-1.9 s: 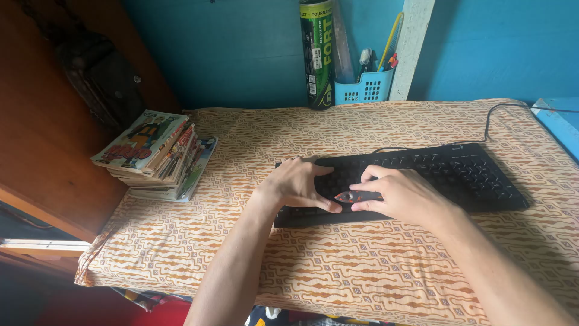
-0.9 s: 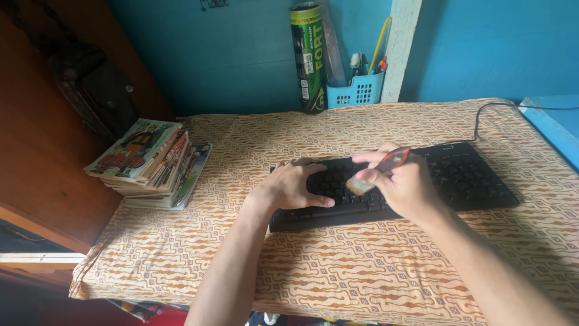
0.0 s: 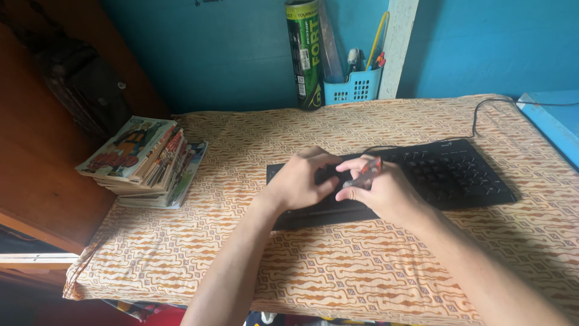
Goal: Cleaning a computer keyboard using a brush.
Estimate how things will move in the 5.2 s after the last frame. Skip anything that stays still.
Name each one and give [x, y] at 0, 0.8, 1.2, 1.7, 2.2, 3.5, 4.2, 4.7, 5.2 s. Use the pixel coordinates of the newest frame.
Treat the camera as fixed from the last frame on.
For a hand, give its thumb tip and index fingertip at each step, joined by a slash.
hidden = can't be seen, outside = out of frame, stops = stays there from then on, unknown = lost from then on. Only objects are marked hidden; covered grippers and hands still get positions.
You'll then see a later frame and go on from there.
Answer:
paintbrush with dark red-tipped handle: [364, 178] [299, 152] [302, 148] [297, 145] [298, 141] [312, 148] [318, 162] stops
black computer keyboard: [389, 184] [389, 184] [389, 184] [385, 187] [377, 185] [375, 186] stops
left hand: [336, 182]/[339, 162] [305, 170]/[295, 168] [305, 170]/[296, 148] [303, 162]/[292, 145] [309, 150]/[300, 147] [318, 157]/[311, 157] [320, 169]/[313, 167] [322, 172]/[317, 167] [322, 173]/[317, 170]
right hand: [340, 196]/[340, 172] [346, 203]/[353, 157] [370, 174]/[386, 139] [383, 166]/[398, 142] [373, 169]/[399, 149] [388, 208]/[404, 134] [382, 212]/[391, 128] [396, 213]/[401, 125] [336, 208]/[350, 140]

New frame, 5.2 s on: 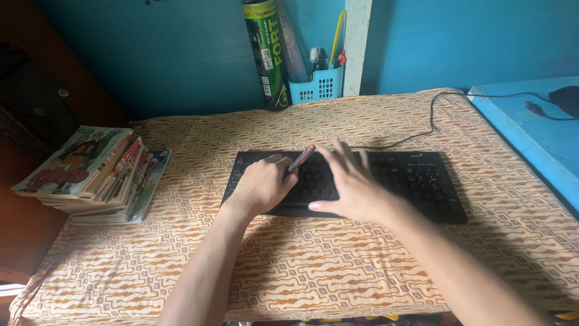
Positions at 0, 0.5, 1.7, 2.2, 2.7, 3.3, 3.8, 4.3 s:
paintbrush with dark red-tipped handle: [293, 167] [294, 170] [229, 140] [225, 137] [219, 165] [246, 160] [264, 169] [270, 170]
left hand: [295, 176]/[289, 173] [295, 178]/[290, 175] [239, 131]/[240, 130] [235, 126]/[224, 126] [224, 152]/[223, 158] [252, 156]/[250, 159] [269, 144]/[261, 143] [285, 169]/[276, 171]
right hand: [310, 210]/[320, 140] [333, 214]/[345, 149] [338, 172]/[339, 167] [336, 169]/[336, 149] stops

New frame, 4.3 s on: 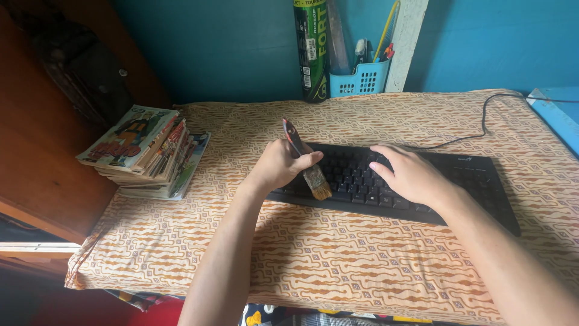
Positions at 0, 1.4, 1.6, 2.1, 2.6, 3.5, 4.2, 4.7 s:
paintbrush with dark red-tipped handle: [306, 158] [258, 140] [260, 141] [257, 153] [254, 145] [247, 140] [247, 137] [228, 123]
left hand: [322, 158]/[311, 160] [265, 135]/[261, 150] [266, 138]/[258, 156] [264, 146]/[255, 162] [259, 138]/[252, 157] [254, 131]/[250, 150] [257, 132]/[255, 142] [239, 108]/[243, 124]

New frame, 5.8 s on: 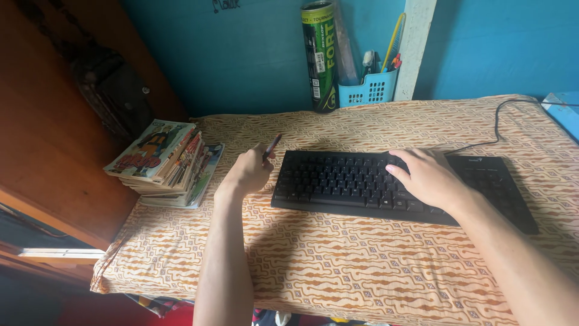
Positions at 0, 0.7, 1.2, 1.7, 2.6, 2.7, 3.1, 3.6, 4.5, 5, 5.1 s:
paintbrush with dark red-tipped handle: [267, 154] [256, 147] [245, 136] [268, 147] [313, 163] [308, 162] [300, 164] [299, 160] stops
left hand: [268, 163]/[269, 157] [259, 155]/[266, 152] [251, 135]/[256, 131] [277, 133]/[271, 145] [328, 150]/[326, 156] [322, 150]/[322, 159] [321, 161]/[315, 162] [311, 152]/[305, 161] [320, 148]/[315, 148] stops
right hand: [390, 168]/[394, 151] [390, 169]/[394, 152] [391, 170]/[392, 153] [388, 173]/[388, 156] [383, 177]/[382, 163] stops

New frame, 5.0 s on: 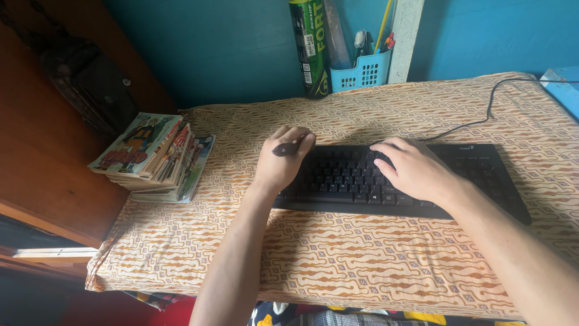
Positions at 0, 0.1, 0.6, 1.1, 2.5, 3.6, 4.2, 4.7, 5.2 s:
paintbrush with dark red-tipped handle: [292, 148] [291, 148] [287, 149] [278, 142] [268, 137] [251, 135] [259, 138] [257, 137] [271, 138]
left hand: [308, 136]/[308, 136] [309, 137]/[307, 137] [302, 142]/[303, 148] [292, 128]/[291, 142] [285, 130]/[286, 143] [262, 130]/[266, 142] [272, 130]/[274, 137] [268, 131]/[271, 140] [290, 136]/[289, 135]

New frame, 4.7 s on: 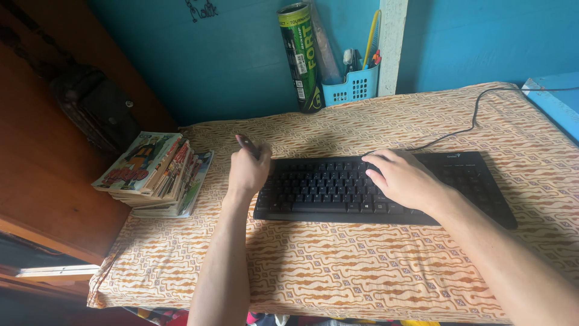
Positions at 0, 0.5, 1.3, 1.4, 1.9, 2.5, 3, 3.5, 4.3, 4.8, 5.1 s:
paintbrush with dark red-tipped handle: [253, 151] [266, 151] [260, 152] [264, 152] [269, 156] [270, 155] [273, 157] [275, 155] [301, 168] [304, 160] [303, 159]
left hand: [264, 145]/[267, 154] [284, 149]/[283, 148] [273, 151]/[273, 148] [278, 150]/[276, 144] [281, 148]/[280, 146] [283, 146]/[281, 145] [291, 151]/[290, 151] [288, 145]/[292, 155] [315, 169]/[313, 157] [317, 164]/[315, 159] [314, 162]/[313, 162]

